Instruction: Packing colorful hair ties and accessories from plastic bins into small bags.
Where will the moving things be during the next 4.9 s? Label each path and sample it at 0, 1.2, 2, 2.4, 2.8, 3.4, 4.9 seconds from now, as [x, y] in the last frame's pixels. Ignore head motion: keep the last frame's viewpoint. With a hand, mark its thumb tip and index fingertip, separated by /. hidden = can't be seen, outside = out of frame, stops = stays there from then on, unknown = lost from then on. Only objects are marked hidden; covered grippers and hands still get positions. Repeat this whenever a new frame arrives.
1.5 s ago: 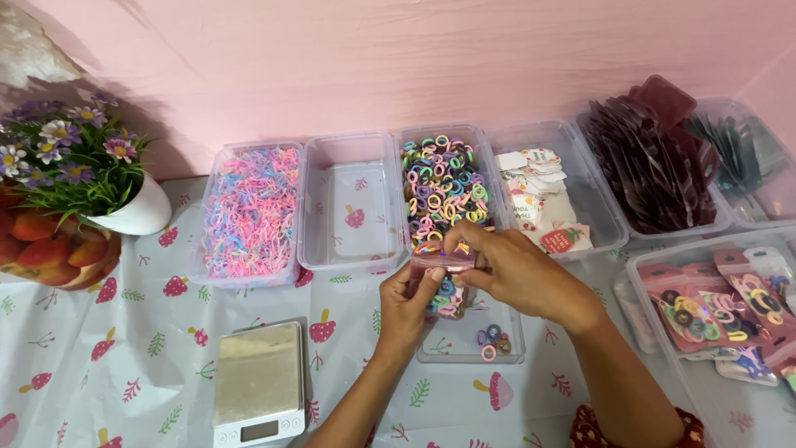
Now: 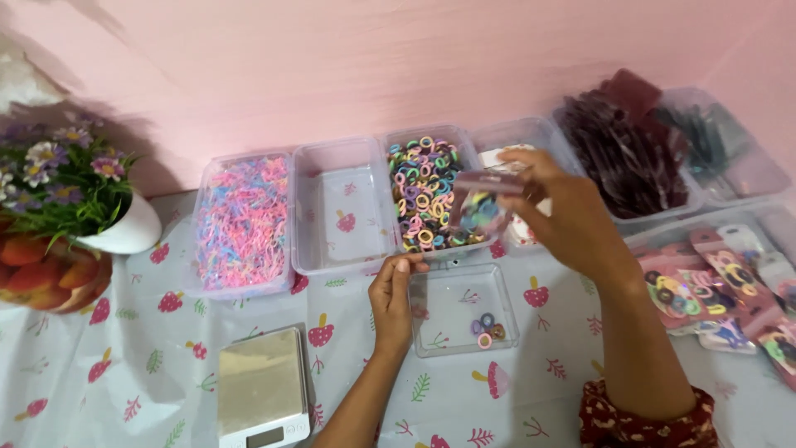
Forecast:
pink zip pouch: [481, 205] [727, 283] [703, 307] stops
pink zip pouch: hidden hidden hidden hidden [695, 58] [453, 272] [441, 277]
left hand: [399, 260]/[419, 259] [409, 263]/[420, 259] [403, 264]/[414, 262] [402, 263]/[410, 261] [409, 264]/[419, 260] [442, 283]/[415, 248] [428, 277]/[462, 249]
right hand: [501, 204]/[501, 158] [782, 269]/[791, 244] [689, 164]/[684, 154] [672, 157]/[672, 162] [758, 42]/[766, 46] [456, 240]/[461, 224] [457, 285]/[460, 289]

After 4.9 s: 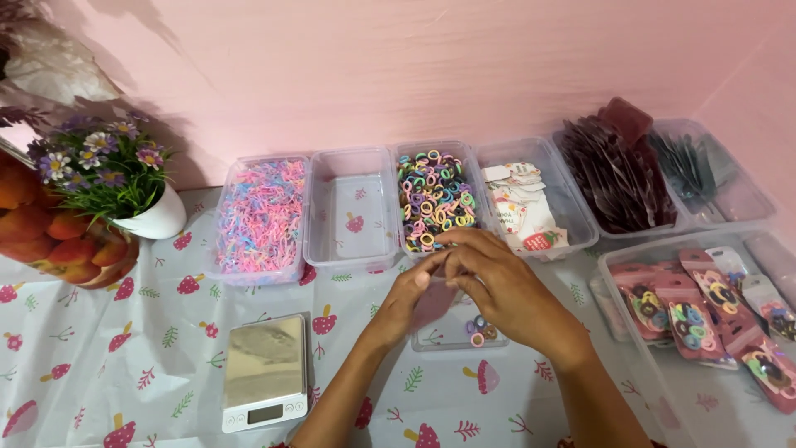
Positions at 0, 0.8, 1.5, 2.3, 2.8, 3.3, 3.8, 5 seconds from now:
pink zip pouch: [438, 271] [432, 306] [397, 286] [401, 287] [399, 288] [402, 282] [407, 291] [417, 289]
handful of colorful hair ties: hidden hidden [449, 226] [455, 223] [450, 313] stops
left hand: [426, 270]/[459, 250] [442, 282]/[473, 290] [387, 266]/[419, 258] [384, 268]/[421, 258] [384, 268]/[419, 258] [393, 263]/[423, 254] [404, 272]/[436, 263] [407, 276]/[441, 266]
right hand: [452, 279]/[454, 282] [447, 309]/[444, 309] [443, 243]/[437, 216] [446, 235]/[442, 223] [459, 236]/[460, 250] [454, 291]/[451, 283] [449, 294]/[452, 289] [476, 290]/[467, 290]

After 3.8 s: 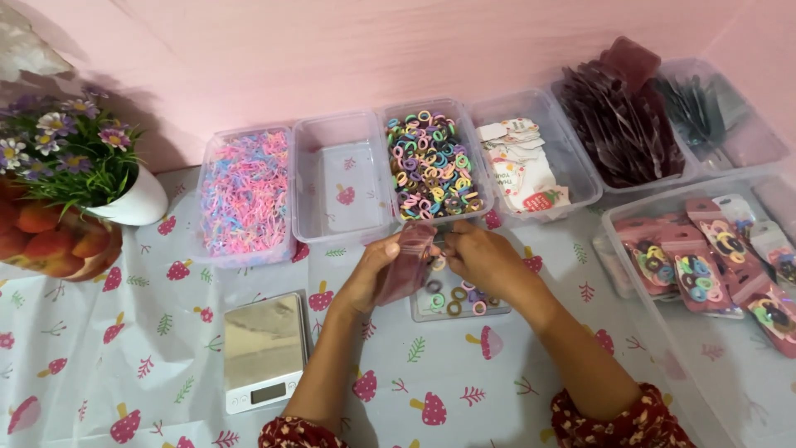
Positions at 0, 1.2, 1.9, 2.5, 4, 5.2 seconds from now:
pink zip pouch: [405, 264] [416, 261] [420, 272] [388, 253] [399, 253] [393, 250]
left hand: [402, 245]/[434, 232] [405, 249]/[440, 235] [418, 256]/[447, 239] [358, 232]/[402, 222] [382, 240]/[417, 225] [366, 229]/[414, 221]
right hand: [450, 263]/[453, 258] [477, 257]/[468, 258] [439, 243]/[425, 229] [433, 270]/[429, 265] [448, 246]/[448, 241] [447, 256]/[451, 255]

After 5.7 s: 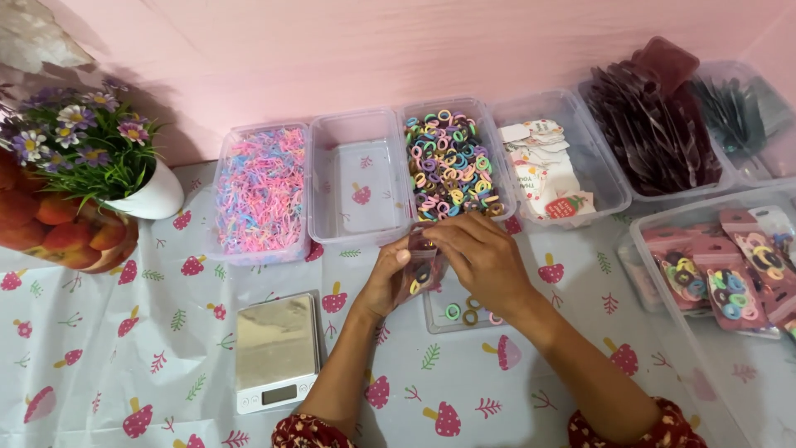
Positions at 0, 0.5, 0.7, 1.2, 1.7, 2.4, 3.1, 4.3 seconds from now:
pink zip pouch: [419, 265] [405, 253] [412, 255] [423, 265] [421, 262] [429, 263] [428, 263] [422, 262]
mint green hair tie: [453, 311] [445, 311] [441, 296] [431, 257] stops
olive brown hair tie: [470, 317] [470, 317] [470, 317] [470, 317] [470, 317] [470, 317] [449, 241] hidden
left hand: [409, 253]/[439, 233] [375, 231]/[425, 222] [385, 236]/[430, 226] [415, 257]/[443, 234] [408, 247]/[443, 229] [414, 253]/[443, 231] [413, 253]/[441, 230] [401, 241]/[439, 230]
right hand: [436, 238]/[426, 237] [449, 320]/[443, 310] [450, 303]/[456, 305] [445, 241]/[434, 238] [470, 305]/[473, 308] [459, 240]/[452, 239] [460, 235]/[451, 231] [477, 250]/[468, 245]

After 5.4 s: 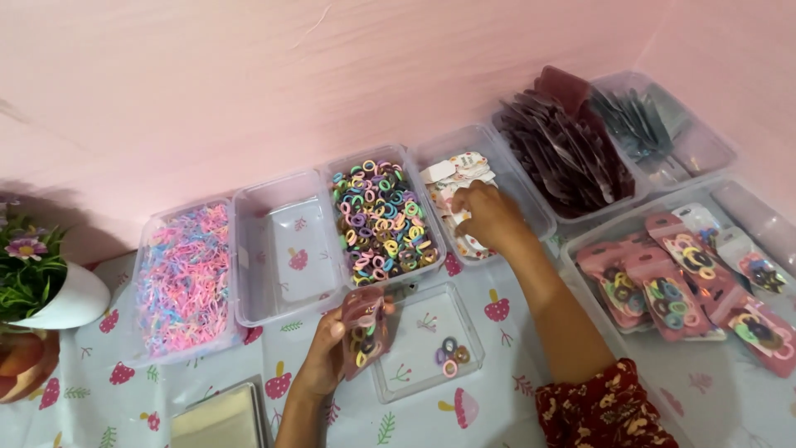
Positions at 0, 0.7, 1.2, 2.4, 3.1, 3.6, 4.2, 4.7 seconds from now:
pink zip pouch: [363, 331] [391, 332] [394, 346] [391, 343] [386, 337] [392, 328] stops
white thank-you card: hidden [466, 228] [395, 300] [393, 320] [382, 336] [398, 331] stops
left hand: [345, 324]/[386, 309] [367, 318]/[409, 298] [382, 327]/[413, 297] [376, 315]/[422, 311] [374, 304]/[411, 305] [398, 313]/[415, 308] [401, 314]/[400, 310] [398, 315]/[398, 315]
right hand: [461, 231]/[457, 216] [461, 196]/[455, 197] [421, 281]/[405, 282] [414, 303]/[409, 300] [402, 331]/[392, 325] [408, 315]/[395, 317] [411, 314]/[392, 272] [412, 316]/[390, 282]

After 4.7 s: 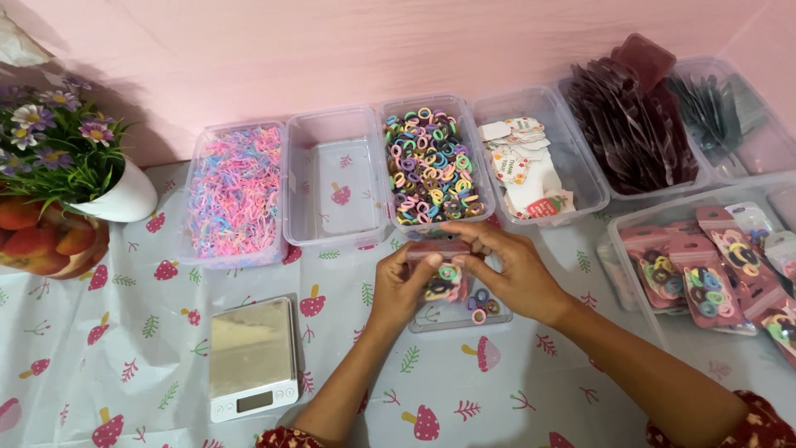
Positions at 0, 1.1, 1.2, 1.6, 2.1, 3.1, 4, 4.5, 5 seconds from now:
pink zip pouch: [440, 271] [699, 348] stops
pink zip pouch: hidden hidden hidden hidden hidden [669, 65] [463, 256] [453, 271] [442, 271]
left hand: [444, 257]/[444, 258] [411, 248]/[413, 231] [412, 248]/[414, 231] [410, 249]/[411, 234] [407, 253]/[408, 239] [416, 253]/[421, 242] [456, 269]/[437, 217] [445, 254]/[451, 251] [418, 240]/[451, 218]
right hand: [459, 260]/[445, 224] [728, 241]/[706, 228] [735, 225]/[712, 213] [727, 160]/[714, 156] [716, 146]/[706, 140] [698, 66]/[697, 70] [486, 224]/[487, 190] [468, 256]/[459, 250] [459, 270]/[455, 266]

